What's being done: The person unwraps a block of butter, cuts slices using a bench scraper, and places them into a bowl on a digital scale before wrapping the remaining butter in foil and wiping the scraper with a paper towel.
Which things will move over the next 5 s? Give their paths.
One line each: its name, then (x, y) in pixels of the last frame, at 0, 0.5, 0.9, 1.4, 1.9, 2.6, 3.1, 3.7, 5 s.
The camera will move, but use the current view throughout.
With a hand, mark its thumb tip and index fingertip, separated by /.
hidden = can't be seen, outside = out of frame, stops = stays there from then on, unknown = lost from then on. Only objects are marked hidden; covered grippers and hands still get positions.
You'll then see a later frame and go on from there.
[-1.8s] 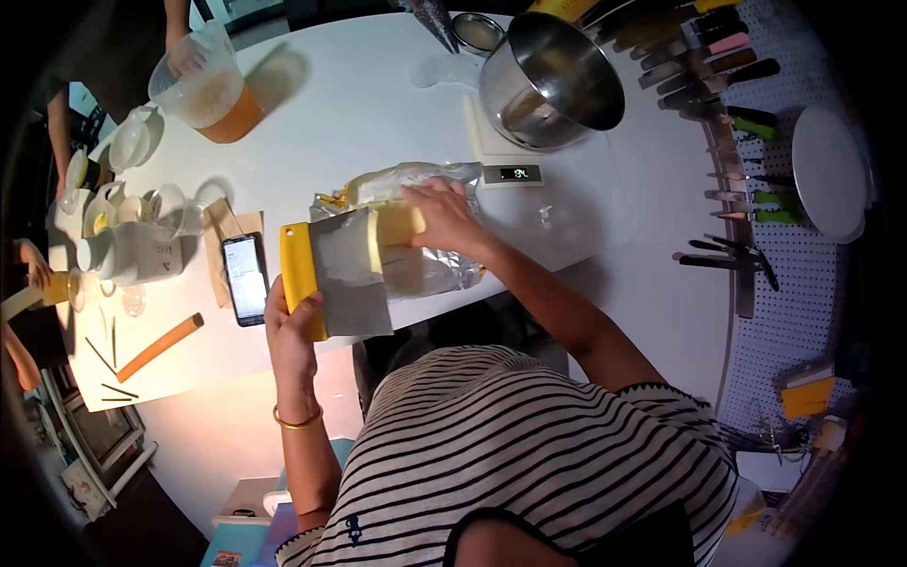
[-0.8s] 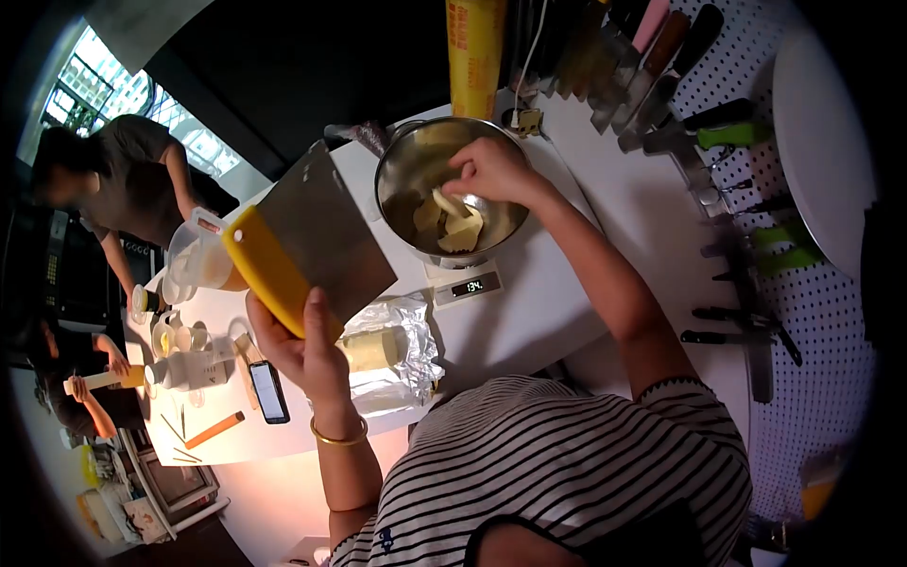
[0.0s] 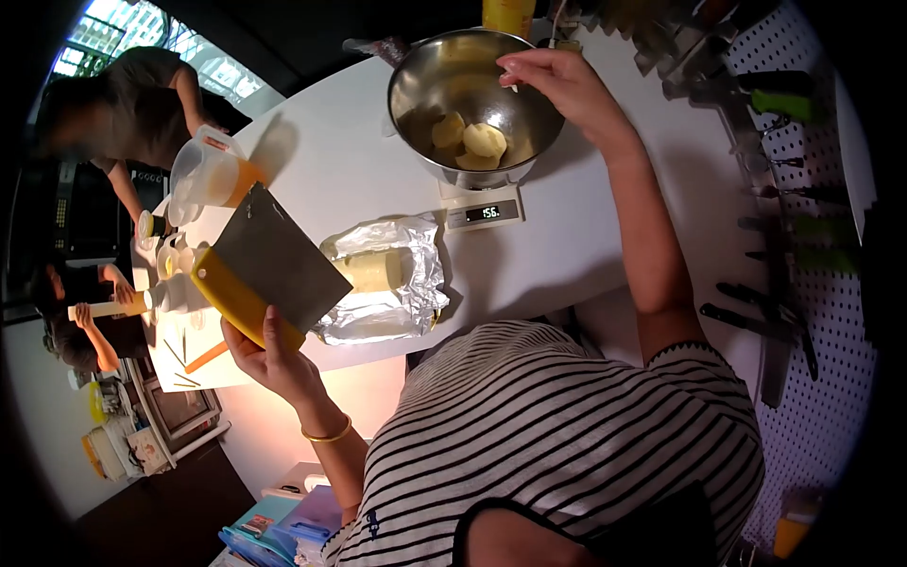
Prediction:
yellow-handled bench scraper: (266, 269) (251, 331) (246, 285) (243, 250) (228, 281) (266, 252) (236, 310) (336, 347) (535, 440)
left hand: (266, 307)/(239, 294) (228, 362)/(233, 344) (222, 299)/(230, 285) (223, 264)/(232, 253) (210, 291)/(215, 278) (241, 248)/(251, 238) (222, 311)/(234, 312) (332, 382)/(330, 312) (531, 430)/(545, 411)
right hand: (510, 68)/(501, 69) (428, 107)/(397, 105) (356, 187)/(331, 187) (443, 100)/(476, 109) (443, 112)/(469, 127) (351, 231)/(333, 233) (288, 250)/(279, 254) (639, 535)/(643, 518) (593, 465)/(604, 460)

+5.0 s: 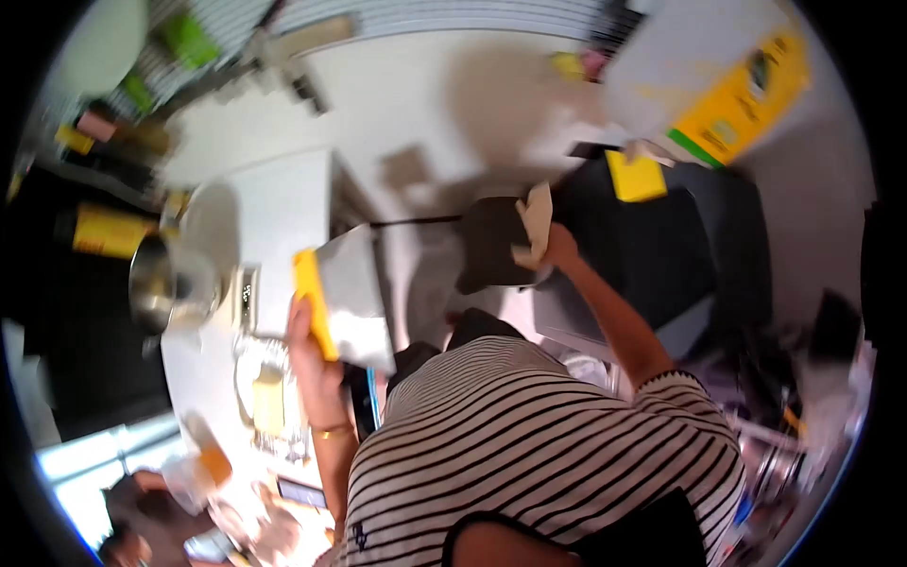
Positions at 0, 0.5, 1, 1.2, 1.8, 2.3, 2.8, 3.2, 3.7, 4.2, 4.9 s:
yellow-handled bench scraper: (344, 301) (275, 346) (247, 416) (241, 431) (222, 456) (213, 446) (223, 445) (211, 464) (184, 476) (156, 465) (175, 460)
brown paper towel: (534, 227) (346, 292) (270, 383) (265, 396) (210, 345) (239, 412) (214, 379) (188, 423) (164, 443) (172, 463) (191, 445)
left hand: (302, 303)/(310, 284) (254, 354)/(249, 339) (242, 418)/(235, 408) (243, 432)/(228, 423) (229, 457)/(214, 450) (218, 450)/(208, 444) (233, 448)/(221, 442) (215, 465)/(206, 461) (193, 472)/(185, 469) (178, 467)/(173, 467) (190, 464)/(185, 462)
right hand: (533, 229)/(536, 215) (324, 256)/(312, 259) (284, 382)/(274, 379) (276, 398)/(272, 399) (219, 337)/(217, 338) (248, 403)/(235, 402) (208, 371)/(215, 374) (192, 405)/(184, 401) (176, 436)/(165, 427) (182, 455)/(178, 453) (169, 419)/(176, 437)

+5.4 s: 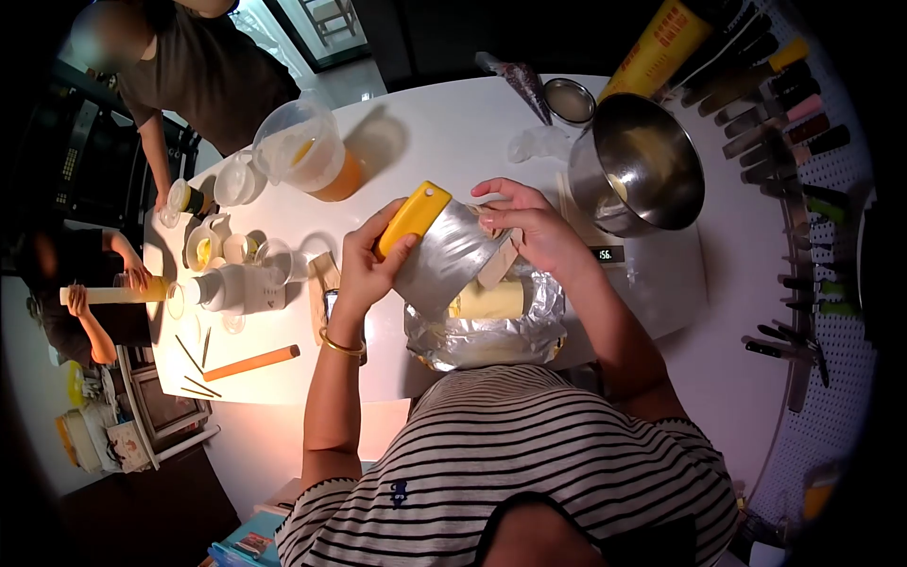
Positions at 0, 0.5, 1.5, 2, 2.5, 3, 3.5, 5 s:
yellow-handled bench scraper: (439, 248) (417, 217) (400, 211) (416, 168) (433, 152) stops
butter block in foil wrapper: (486, 308) (486, 308) (486, 308) (486, 308) (486, 308) (486, 305) (497, 312) (500, 271)
brown paper towel: (497, 252) (465, 236) (406, 207) (454, 161) (467, 144) stops
left hand: (414, 237)/(405, 203) (395, 211)/(382, 188) (379, 209)/(363, 190) (390, 159)/(384, 152) (412, 157)/(398, 147) (481, 252)/(480, 257) (474, 290)/(490, 283) (489, 307)/(473, 265)
right hand: (487, 218)/(477, 200) (443, 196)/(440, 182) (417, 203)/(412, 189) (447, 154)/(442, 154) (508, 216)/(507, 203) (526, 374)/(519, 364) (538, 324)/(523, 315) (485, 290)/(480, 257)

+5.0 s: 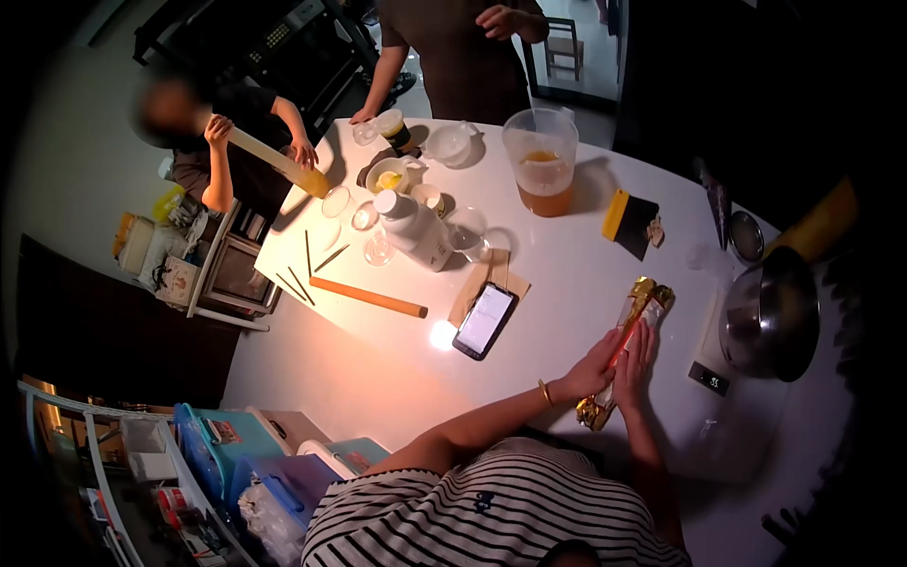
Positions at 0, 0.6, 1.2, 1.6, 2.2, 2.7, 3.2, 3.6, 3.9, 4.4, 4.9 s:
butter block in foil wrapper: (625, 352) (632, 341) (646, 357) (635, 362) (626, 355) (630, 300) (491, 74) (510, 142) (519, 180) (655, 211) (655, 211)
left hand: (616, 370)/(624, 329) (622, 363)/(625, 336) (625, 391)/(628, 341) (605, 387)/(590, 363) (604, 367)/(588, 348) (599, 281)/(579, 274) (472, 84)/(481, 87) (512, 145)/(525, 129) (510, 142)/(519, 150) (705, 324)/(703, 291) (696, 268)/(700, 251)
right hand: (623, 353)/(635, 325) (633, 311)/(644, 310) (646, 319)/(685, 291) (648, 324)/(672, 294) (646, 334)/(647, 332) (640, 251)/(649, 264) (616, 87)/(620, 80) (629, 411)/(634, 410) (648, 424)/(654, 419) (681, 351)/(641, 344) (602, 467)/(577, 435)

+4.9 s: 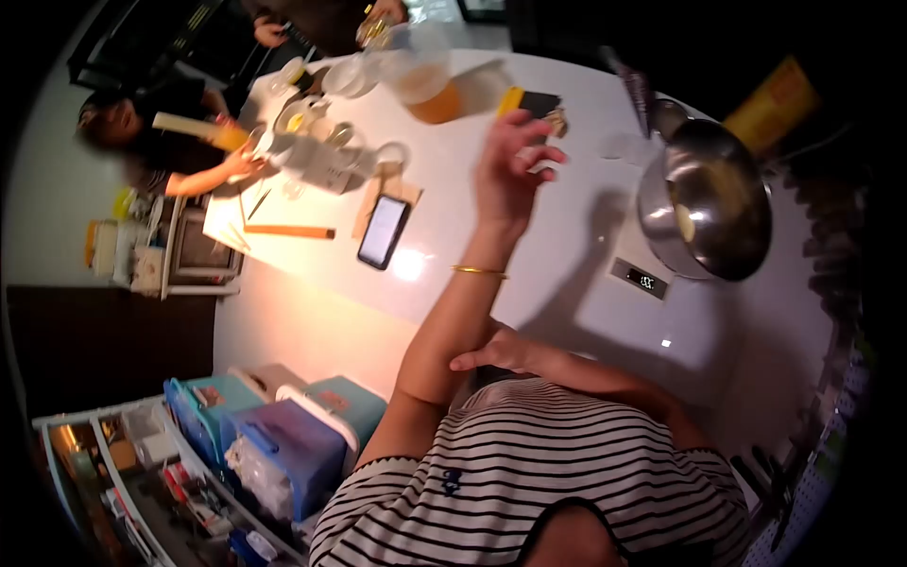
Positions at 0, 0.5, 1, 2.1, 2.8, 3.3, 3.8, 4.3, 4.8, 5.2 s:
brown paper towel: (387, 193) (387, 193) (387, 193) (387, 193) (449, 197) (453, 262) (390, 325) (385, 291) (388, 294) (426, 316)
left hand: (504, 128)/(525, 113) (445, 234)/(447, 223) (460, 298)/(463, 287) (411, 292)/(407, 277) (416, 197)/(416, 204) (441, 332)/(450, 312) (405, 295)/(408, 280) (367, 304)/(369, 290) (345, 294)/(356, 282) (225, 189)/(222, 184)
right hand: (453, 366)/(435, 332) (615, 318)/(614, 309) (649, 318)/(647, 313) (544, 282)/(542, 264) (474, 319)/(472, 313) (479, 294)/(458, 268) (423, 284)/(406, 269) (374, 298)/(377, 307) (397, 299)/(396, 305) (420, 311)/(419, 320)

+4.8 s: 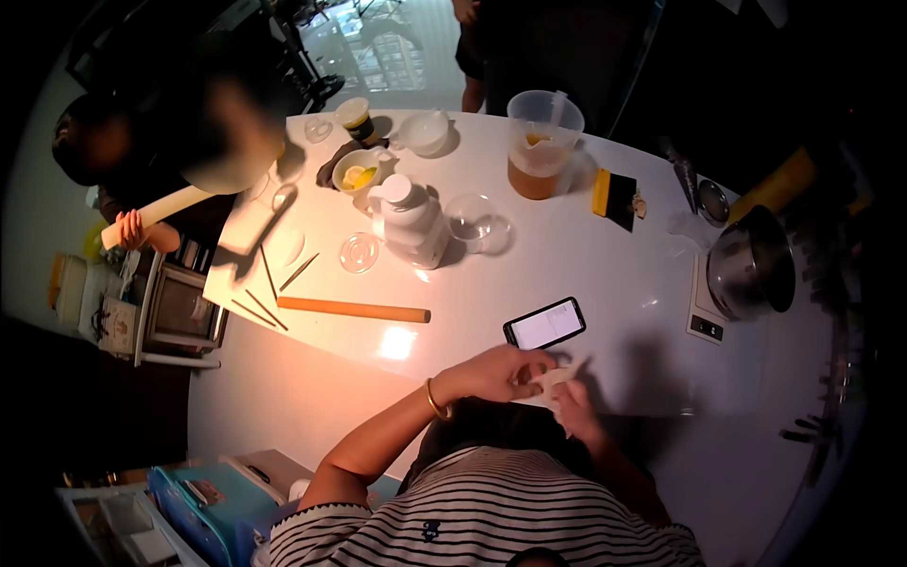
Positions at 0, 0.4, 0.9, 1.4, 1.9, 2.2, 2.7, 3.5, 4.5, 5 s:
brown paper towel: (558, 380) (571, 395) (487, 397) hidden hidden hidden hidden (445, 349) (455, 338) (457, 337)
left hand: (531, 388)/(541, 373) (283, 247)/(273, 238) (284, 217)/(273, 204) (379, 252)/(386, 228) (377, 254)/(377, 230) (378, 257)/(378, 231) (407, 300)/(416, 280) (444, 333)/(446, 321) (444, 345)/(459, 323) (457, 347)/(465, 330)
right hand: (554, 384)/(547, 390) (567, 392)/(562, 401) (483, 378)/(488, 373) (458, 343)/(456, 348) (473, 332)/(478, 348) (450, 333)/(457, 351) (465, 314)/(454, 335) (452, 320)/(438, 310) (499, 292)/(473, 288) (485, 303)/(479, 291)

